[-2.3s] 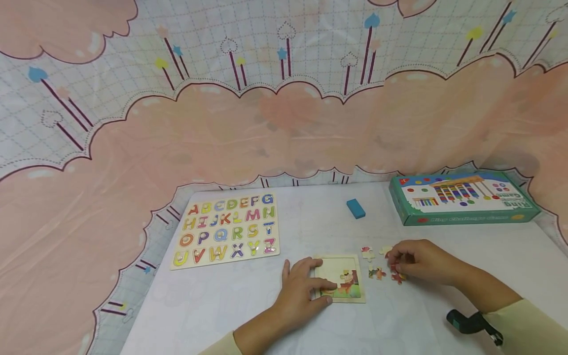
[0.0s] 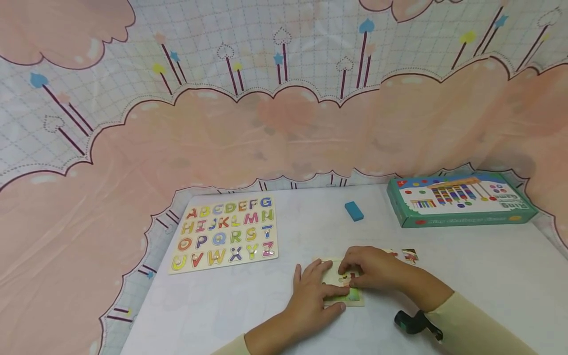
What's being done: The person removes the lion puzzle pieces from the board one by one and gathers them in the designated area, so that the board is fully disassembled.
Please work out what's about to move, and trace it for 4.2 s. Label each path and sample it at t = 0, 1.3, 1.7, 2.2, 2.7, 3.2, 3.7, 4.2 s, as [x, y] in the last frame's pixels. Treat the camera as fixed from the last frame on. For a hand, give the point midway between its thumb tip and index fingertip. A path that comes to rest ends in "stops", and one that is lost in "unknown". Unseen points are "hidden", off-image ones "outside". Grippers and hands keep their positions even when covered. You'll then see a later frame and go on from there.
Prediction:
yellow and brown lion puzzle edge piece: [348, 277] [361, 278] [383, 280] [410, 278] [418, 275] stops
left hand: [342, 296] [342, 299] [335, 300] [324, 298] [323, 298] [320, 300] [316, 304] [313, 309]
right hand: [337, 280] [352, 272] [372, 273] [400, 273] [407, 269] [404, 265] [354, 278] [323, 288]

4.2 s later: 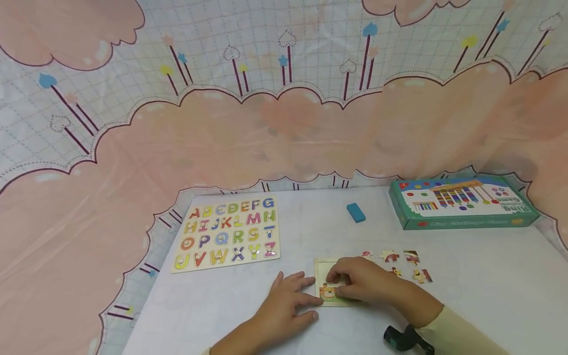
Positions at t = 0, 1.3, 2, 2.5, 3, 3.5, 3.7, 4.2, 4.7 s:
orange and green lion puzzle corner piece: [328, 292] [327, 291] [328, 291] [327, 290] [327, 290] [338, 285] [353, 282] [375, 290] [381, 296]
right hand: [324, 288] [321, 290] [321, 291] [321, 290] [320, 290] [330, 278] [345, 277] [366, 285] [371, 287]

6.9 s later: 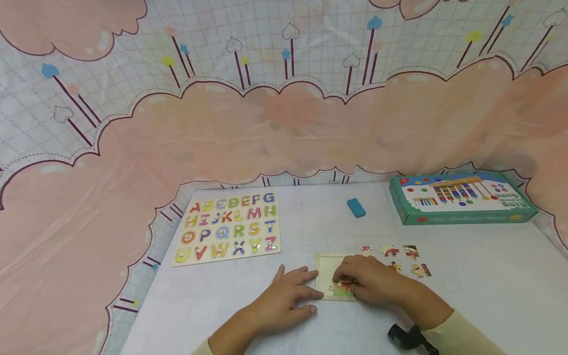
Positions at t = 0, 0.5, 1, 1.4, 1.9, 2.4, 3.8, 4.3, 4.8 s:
green and orange lion puzzle edge piece: [339, 290] [340, 290] [339, 291] [340, 291] [346, 291] [377, 292] [403, 295] stops
right hand: [334, 286] [337, 285] [337, 287] [335, 288] [342, 286] [373, 285] [396, 289] [387, 283] [357, 279]

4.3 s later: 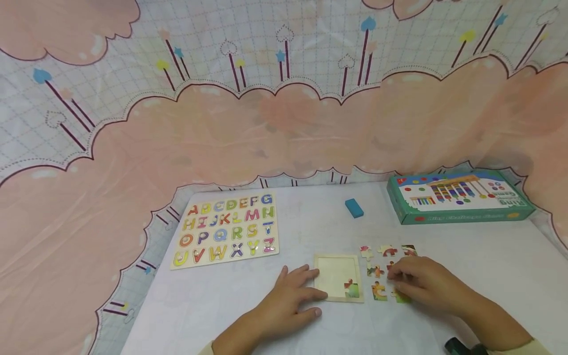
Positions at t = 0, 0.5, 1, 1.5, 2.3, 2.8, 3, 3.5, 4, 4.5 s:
green and brown lion puzzle corner piece: [351, 289] [351, 289] [353, 289] [353, 290] [353, 290] [354, 290] [356, 289] [406, 288] [430, 298] hidden
left hand: [318, 305] [331, 309] [341, 311] stops
right hand: [385, 283] [355, 280] [344, 289] [344, 291] [344, 292] [345, 288] [349, 284] [394, 280] [418, 291] unknown

